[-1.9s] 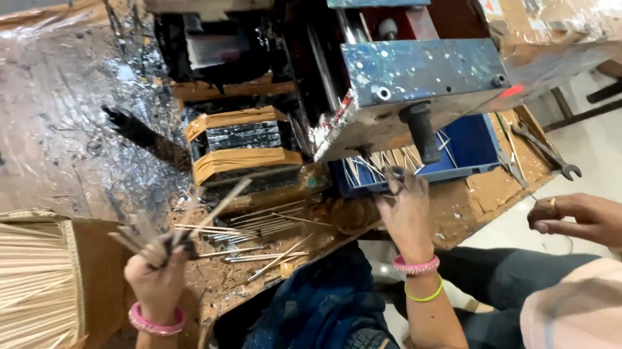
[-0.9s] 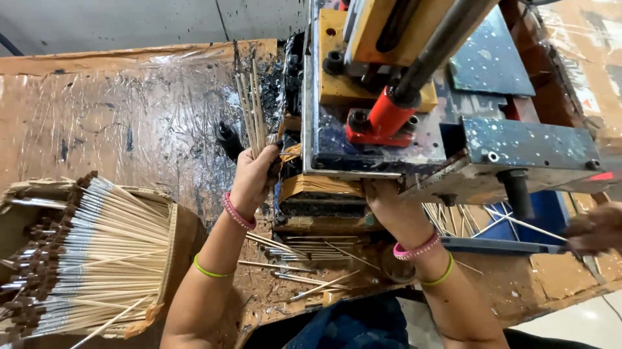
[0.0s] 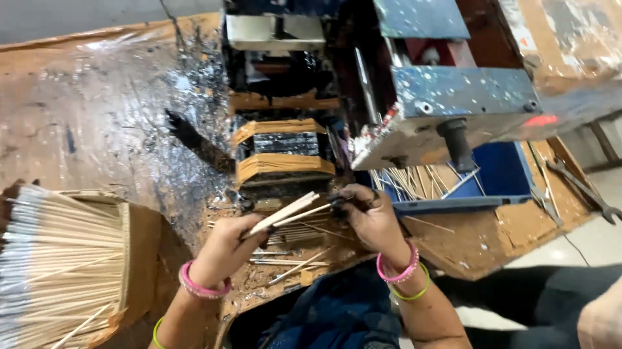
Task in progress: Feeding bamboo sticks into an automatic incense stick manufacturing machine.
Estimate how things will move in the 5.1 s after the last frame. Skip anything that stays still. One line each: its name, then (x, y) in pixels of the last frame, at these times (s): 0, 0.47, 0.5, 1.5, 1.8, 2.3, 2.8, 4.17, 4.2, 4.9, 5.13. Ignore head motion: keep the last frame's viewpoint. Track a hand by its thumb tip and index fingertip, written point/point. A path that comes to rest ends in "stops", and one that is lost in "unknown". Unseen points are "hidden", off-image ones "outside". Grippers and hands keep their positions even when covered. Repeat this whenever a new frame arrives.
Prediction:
small bunch of wooden brush sticks: (282, 213) (188, 88) (187, 87) (212, 217) (247, 175) (193, 85) (188, 93) (208, 81) (208, 80) (180, 143) (249, 200)
single wooden brush stick: (303, 214) (262, 125) (263, 124) hidden hidden hidden hidden hidden hidden hidden hidden
single wooden brush stick: hidden hidden hidden (241, 202) (291, 195) (264, 124) (261, 125) hidden hidden hidden hidden
left hand: (259, 229)/(258, 228) (212, 123)/(214, 137) (212, 123)/(214, 137) (218, 229)/(223, 231) (240, 205)/(242, 212) (213, 120)/(214, 135) (202, 125)/(210, 139) (218, 118)/(219, 133) (218, 118)/(219, 133) (183, 179)/(192, 174) (238, 221)/(240, 221)
right hand: (342, 209)/(341, 193) (324, 140)/(303, 119) (326, 144)/(308, 123) (377, 211)/(384, 193) (341, 190)/(338, 179) (321, 143)/(306, 124) (314, 135)/(311, 115) (320, 136)/(314, 127) (321, 135)/(316, 128) (378, 179)/(381, 172) (369, 206)/(369, 186)

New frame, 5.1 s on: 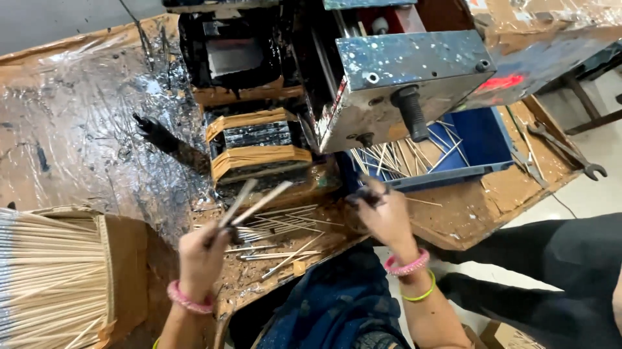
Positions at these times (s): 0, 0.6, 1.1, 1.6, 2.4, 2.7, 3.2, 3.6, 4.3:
small bunch of wooden brush sticks: (236, 206) (165, 86) (177, 88) (166, 148) hidden hidden hidden hidden hidden
large bunch of wooden brush sticks: hidden hidden hidden hidden hidden hidden hidden (55, 273) outside
single wooden brush stick: (260, 204) (234, 125) (278, 136) (324, 148) hidden hidden hidden hidden hidden
single wooden brush stick: hidden hidden hidden hidden (235, 123) (237, 118) (249, 127) hidden hidden
left hand: (227, 228)/(230, 228) (183, 124)/(191, 141) (193, 123)/(198, 139) (165, 185)/(180, 179) (185, 122)/(195, 140) (185, 118)/(195, 133) (141, 136)/(146, 147) (71, 278)/(64, 264) (1, 340)/outside
right hand: (358, 199)/(356, 179) (291, 127)/(271, 115) (305, 139)/(299, 125) (350, 168)/(349, 155) (295, 129)/(270, 117) (297, 131)/(287, 116) (307, 137)/(302, 124) (403, 183)/(409, 168) (401, 202)/(407, 188)

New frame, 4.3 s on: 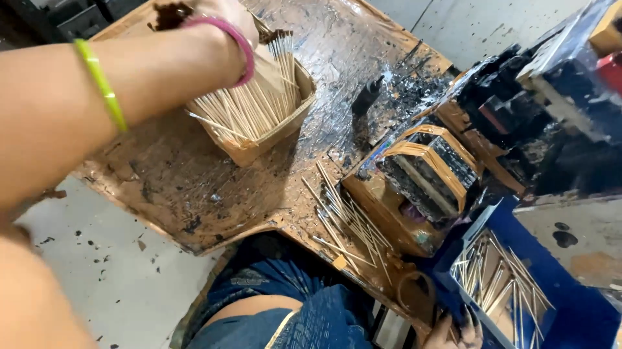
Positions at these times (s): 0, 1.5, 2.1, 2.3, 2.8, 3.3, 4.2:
large bunch of wooden brush sticks: (238, 53) (418, 66) (421, 71) (418, 73) (320, 114) (404, 67) (405, 81)
single wooden brush stick: hidden hidden hidden hidden (364, 132) (429, 151) hidden
left hand: (221, 68)/(225, 47) (417, 107)/(416, 107) (415, 112)/(418, 108) (408, 118)/(411, 111) (332, 149)/(334, 146) (395, 117)/(401, 106) (400, 121)/(405, 112)
right hand: (445, 314)/(462, 312) (477, 188)/(478, 163) (469, 210)/(482, 190) (501, 193)/(522, 177) (479, 281)/(494, 276) (451, 206)/(459, 182) (480, 196)/(490, 185)

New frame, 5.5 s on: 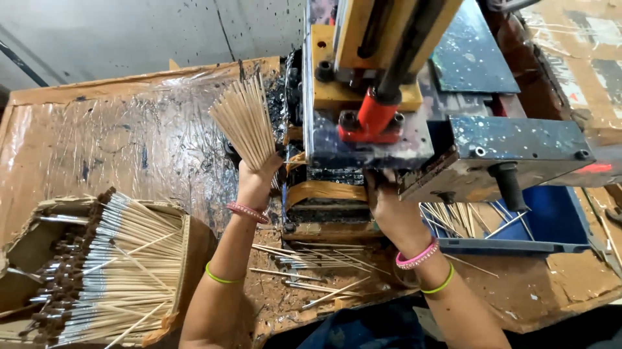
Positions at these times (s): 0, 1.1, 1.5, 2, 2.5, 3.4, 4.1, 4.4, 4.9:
large bunch of wooden brush sticks: (246, 126) (307, 234) (235, 127) (246, 128) (212, 192) (245, 120) (246, 165) (207, 234) (237, 173)
single wooden brush stick: hidden (357, 247) (313, 161) (348, 175) (389, 192) hidden hidden hidden hidden
single wooden brush stick: hidden hidden hidden hidden (248, 173) (321, 157) hidden hidden hidden
left hand: (278, 157)/(276, 156) (308, 261)/(314, 242) (268, 159)/(265, 153) (274, 156)/(273, 152) (252, 217)/(248, 206) (275, 153)/(274, 149) (270, 184)/(268, 178) (242, 237)/(238, 232) (270, 200)/(268, 185)
right hand: (375, 186)/(365, 169) (395, 242)/(390, 233) (365, 173)/(348, 157) (378, 179)/(370, 161) (420, 221)/(423, 210) (370, 177)/(359, 158) (373, 172)/(376, 164) (451, 241)/(460, 230) (373, 203)/(366, 188)

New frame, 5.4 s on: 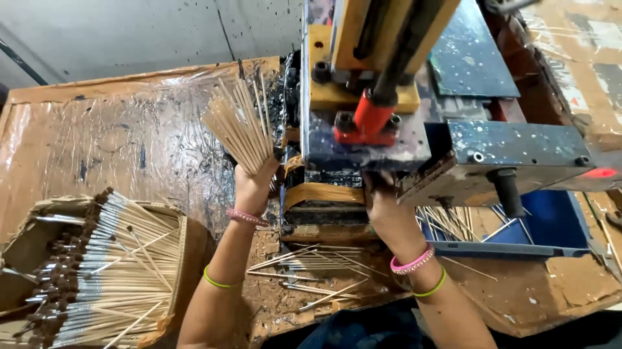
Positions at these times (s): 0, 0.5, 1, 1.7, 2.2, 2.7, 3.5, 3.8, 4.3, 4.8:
large bunch of wooden brush sticks: (243, 131) (240, 141) (284, 252) (244, 126) (242, 128) (254, 222) (243, 114) (248, 112) (204, 180) (292, 209)
single wooden brush stick: (324, 184) (332, 161) hidden hidden hidden hidden hidden hidden hidden hidden
single wooden brush stick: hidden hidden (333, 259) (319, 162) hidden hidden hidden hidden hidden hidden
single wooden brush stick: hidden hidden hidden hidden hidden (325, 221) (313, 155) (297, 153) hidden hidden
single wooden brush stick: hidden hidden hidden hidden hidden hidden hidden hidden (234, 158) (361, 228)
left hand: (274, 159)/(274, 157) (271, 173)/(267, 164) (280, 273)/(283, 261) (277, 158)/(276, 153) (272, 159)/(273, 160) (278, 244)/(280, 232) (272, 149)/(272, 149) (279, 148)/(279, 150) (246, 209)/(242, 198) (299, 244)/(302, 223)
right hand: (375, 191)/(365, 172) (376, 175)/(374, 163) (396, 264)/(397, 243) (370, 188)/(363, 167) (361, 164)/(358, 158) (449, 245)/(455, 233) (365, 175)/(351, 155) (371, 180)/(370, 166) (425, 226)/(427, 218) (393, 224)/(392, 217)

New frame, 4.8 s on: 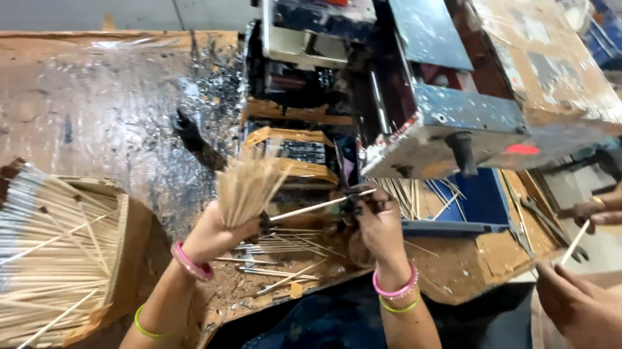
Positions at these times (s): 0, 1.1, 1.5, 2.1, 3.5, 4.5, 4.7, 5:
large bunch of wooden brush sticks: (248, 189) (194, 155) (157, 239) (162, 88) (242, 195) (183, 90) (190, 143) (154, 191)
single wooden brush stick: (319, 206) (273, 136) hidden hidden hidden hidden hidden hidden
single wooden brush stick: hidden hidden (218, 208) (260, 131) hidden hidden hidden hidden
single wooden brush stick: hidden hidden hidden hidden (309, 210) (273, 147) (265, 132) hidden
left hand: (257, 225)/(259, 204) (220, 171)/(219, 173) (197, 231)/(201, 230) (210, 122)/(209, 124) (258, 217)/(261, 210) (216, 128)/(216, 126) (212, 158)/(213, 157) (192, 202)/(194, 202)
right hand: (349, 201)/(347, 194) (321, 145)/(321, 126) (370, 215)/(379, 199) (315, 149)/(297, 133) (346, 212)/(345, 198) (325, 137)/(323, 112) (316, 147)/(318, 131) (394, 205)/(402, 194)

